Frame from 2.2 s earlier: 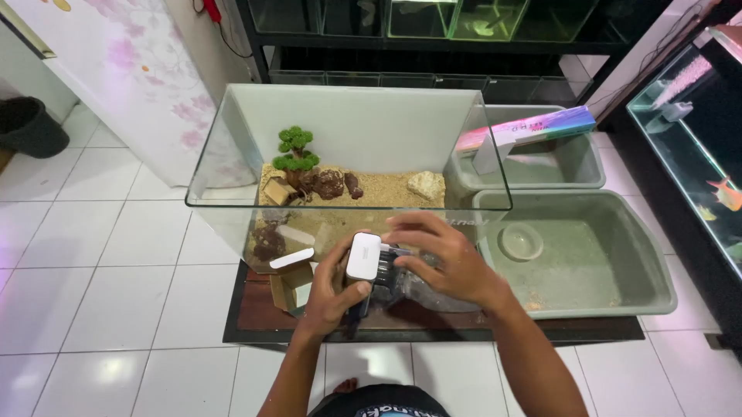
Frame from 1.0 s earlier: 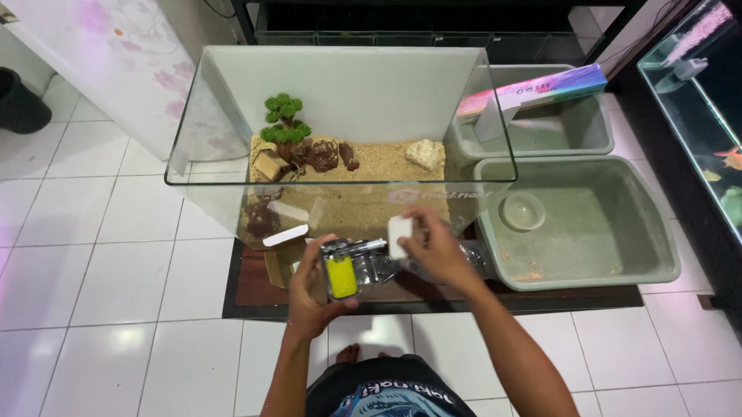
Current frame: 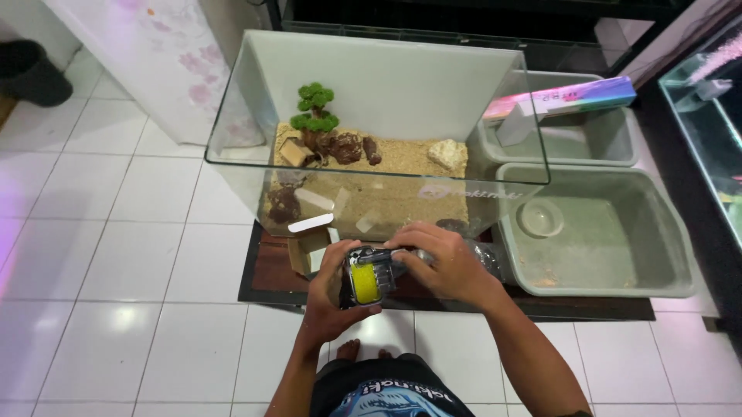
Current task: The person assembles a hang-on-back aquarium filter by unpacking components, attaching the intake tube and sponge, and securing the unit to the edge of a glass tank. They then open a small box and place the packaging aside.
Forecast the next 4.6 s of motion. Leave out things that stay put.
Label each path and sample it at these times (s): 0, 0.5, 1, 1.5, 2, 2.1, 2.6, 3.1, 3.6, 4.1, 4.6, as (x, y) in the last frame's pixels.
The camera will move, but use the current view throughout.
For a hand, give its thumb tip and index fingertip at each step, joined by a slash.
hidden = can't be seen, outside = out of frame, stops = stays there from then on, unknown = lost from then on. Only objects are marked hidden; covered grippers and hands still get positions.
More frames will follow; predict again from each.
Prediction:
dark translucent filter body: (370, 278) (379, 275) (371, 278) (372, 283) (363, 269) (357, 272) (371, 278) (378, 282) (377, 287) (364, 272) (367, 252)
yellow filter sponge: (364, 283) (371, 278) (360, 283) (375, 287) (408, 252) (420, 255) (423, 278) stops
U-shaped intake tube with white knob: (378, 254) (387, 252) (382, 259) (376, 256) (371, 254) (365, 255) (381, 264) (392, 259) (404, 255) (415, 250) (405, 265)
left hand: (380, 307)/(360, 246) (380, 302)/(367, 245) (366, 302)/(364, 244) (389, 302)/(371, 248) (369, 290)/(344, 239) (360, 291)/(337, 240) (376, 295)/(359, 247) (393, 299)/(378, 245) (397, 304)/(381, 244) (368, 288)/(350, 236) (378, 261)/(351, 225)
right hand: (396, 256)/(389, 245) (409, 261)/(406, 252) (401, 273)/(401, 264) (375, 287)/(391, 285) (427, 253)/(433, 251) (430, 258)/(442, 257) (429, 279)/(435, 272) (382, 268)/(388, 257) (387, 273)/(391, 259) (436, 238)/(432, 231) (400, 269)/(403, 255)

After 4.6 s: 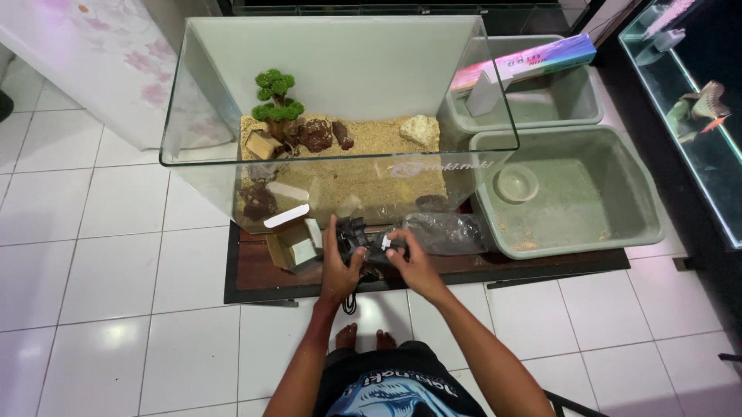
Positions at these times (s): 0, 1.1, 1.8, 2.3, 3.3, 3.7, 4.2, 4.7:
dark translucent filter body: (351, 239) (340, 240) (345, 242) (337, 242) stops
U-shaped intake tube with white knob: (391, 247) (389, 256) (404, 250) (389, 237) (343, 250) (370, 253) (374, 252) (366, 252)
large clear plastic bag: (449, 233) (449, 233) (449, 233) (449, 233) (444, 241) (450, 244) (454, 253) (451, 262)
small clear bag of parts: (379, 244) (379, 244) (379, 244) (380, 242) (381, 239) (385, 238) (382, 232) (397, 229)
left hand: (362, 246)/(331, 213) (350, 246)/(340, 223) (368, 248)/(363, 230) (379, 238)/(383, 231) (356, 242)/(353, 233) (385, 244)/(370, 234) (394, 244)/(381, 233) (400, 247)/(390, 226)
right hand: (386, 251)/(387, 237) (387, 256)/(386, 245) (415, 249)/(407, 235) (398, 241)/(393, 223) (384, 244)/(378, 239) (385, 243)/(379, 236) (426, 265)/(425, 248) (424, 235)/(418, 222)

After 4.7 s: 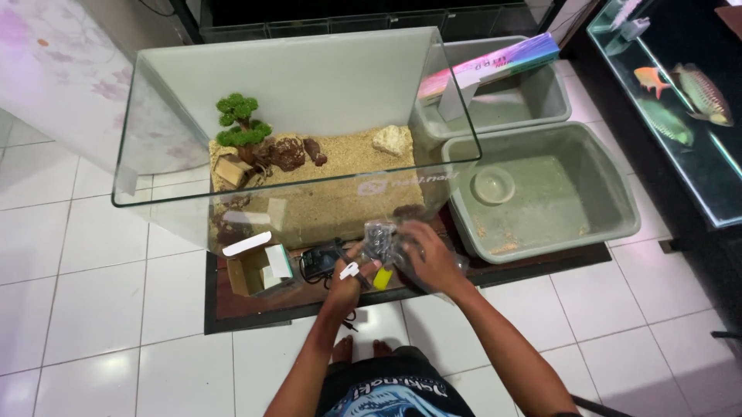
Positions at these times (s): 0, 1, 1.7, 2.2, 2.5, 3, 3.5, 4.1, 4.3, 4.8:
U-shaped intake tube with white knob: (349, 269) (368, 285) (362, 264) (353, 258) (352, 250) (372, 250) (337, 249) (358, 243) (360, 241) (348, 245)
small clear bag of parts: (379, 242) (409, 278) (386, 250) (357, 252) (372, 234) (391, 236) (405, 244) (421, 240) stops
short dark extension tube: hidden hidden hidden hidden (420, 199) (408, 222) (420, 233) (434, 228) (428, 222) (408, 217)
left hand: (383, 261)/(372, 240) (397, 281)/(396, 259) (392, 260)/(386, 242) (381, 252)/(380, 252) (382, 238)/(379, 244) (380, 243)/(384, 237) (295, 239)/(353, 215) (334, 234)/(377, 206) (336, 229)/(379, 204) (351, 214)/(363, 223)
right hand: (406, 246)/(399, 234) (412, 261)/(409, 251) (411, 224)/(408, 222) (389, 245)/(383, 234) (416, 202)/(412, 192) (394, 225)/(390, 226) (414, 236)/(417, 233) (433, 225)/(421, 229) (419, 227)/(404, 215) (390, 214)/(381, 220)

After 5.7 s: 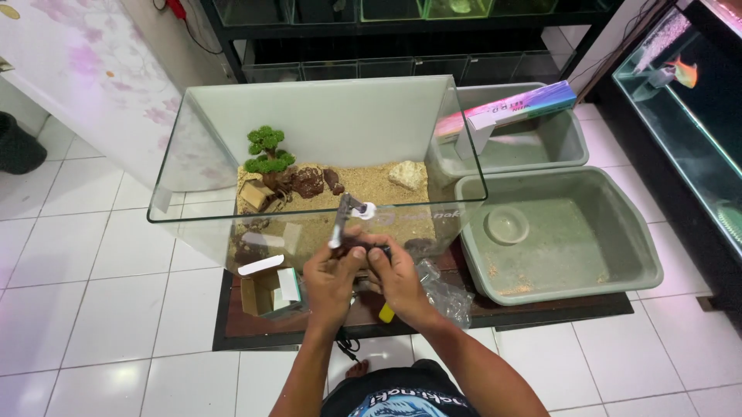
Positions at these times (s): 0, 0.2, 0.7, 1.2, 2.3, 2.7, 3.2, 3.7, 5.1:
U-shaped intake tube with white knob: (347, 220) (342, 222) (317, 221) (322, 201) (348, 217) (348, 219) (339, 211) (340, 210) (341, 222)
short dark extension tube: (381, 250) (374, 256) (377, 245) (387, 253) (377, 268) (382, 270) (387, 263) (380, 263) (405, 275)
left hand: (358, 247)/(355, 228) (339, 240)/(341, 223) (313, 226)/(324, 212) (328, 225)/(327, 213) (367, 234)/(351, 221) (367, 231)/(354, 225) (357, 228)/(349, 212) (352, 221)/(350, 209) (354, 235)/(350, 221)
right hand: (372, 249)/(360, 241) (360, 257)/(360, 250) (373, 251)/(365, 224) (398, 244)/(387, 237) (384, 271)/(380, 248) (359, 263)/(368, 243) (377, 264)/(368, 262) (375, 270)/(371, 253) (383, 277)/(401, 263)

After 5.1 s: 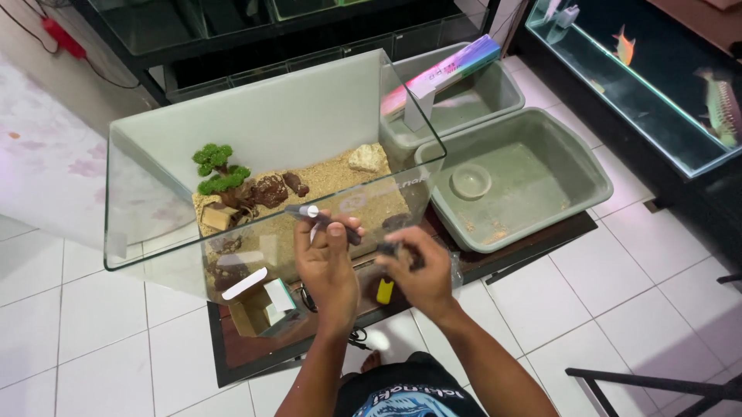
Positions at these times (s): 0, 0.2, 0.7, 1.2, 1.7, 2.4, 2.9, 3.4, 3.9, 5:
U-shaped intake tube with white knob: (318, 215) (341, 210) (348, 214) (336, 208) (335, 224) (367, 207) (360, 225) (333, 251) (326, 239) (312, 208)
short dark extension tube: (393, 250) (393, 241) (403, 251) (449, 241) (423, 244) (416, 240) (408, 248) (380, 271) (389, 256) (404, 256)
left hand: (334, 223)/(326, 213) (361, 218)/(348, 209) (352, 216)/(352, 207) (338, 218)/(338, 207) (342, 226)/(340, 217) (396, 227)/(379, 215) (387, 244)/(372, 222) (350, 253)/(376, 253) (341, 241)/(365, 236) (318, 214)/(330, 205)
right hand: (373, 258)/(387, 240) (375, 248)/(386, 236) (385, 259)/(378, 260) (433, 227)/(429, 206) (411, 250)/(407, 239) (391, 241)/(387, 227) (386, 249)/(375, 244) (387, 289)/(382, 263) (393, 268)/(392, 252) (402, 262)/(392, 240)

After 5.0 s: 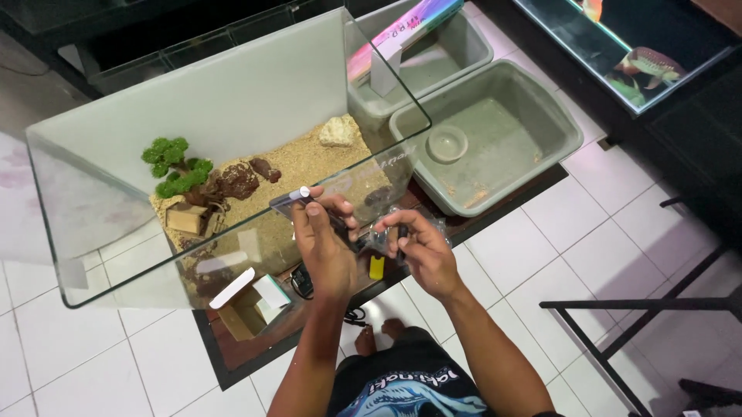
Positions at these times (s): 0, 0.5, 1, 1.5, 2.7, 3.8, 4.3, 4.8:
U-shaped intake tube with white knob: (299, 199) (319, 178) (336, 174) (325, 166) (310, 181) (297, 187) (285, 176) (284, 176)
short dark extension tube: (401, 234) (409, 199) (392, 194) (384, 198) (364, 221) (361, 236) (365, 227) (368, 226)
left hand: (308, 205)/(318, 192) (330, 180)/(339, 170) (353, 174)/(369, 164) (352, 168)/(355, 154) (339, 181)/(348, 175) (329, 198)/(318, 166) (323, 186)/(305, 155) (324, 183)/(304, 151)
right hand: (399, 240)/(386, 219) (405, 202)/(406, 196) (399, 200)/(399, 191) (394, 201)/(392, 188) (368, 218)/(357, 201) (375, 251)/(368, 235) (381, 242)/(375, 223) (384, 240)/(377, 219)

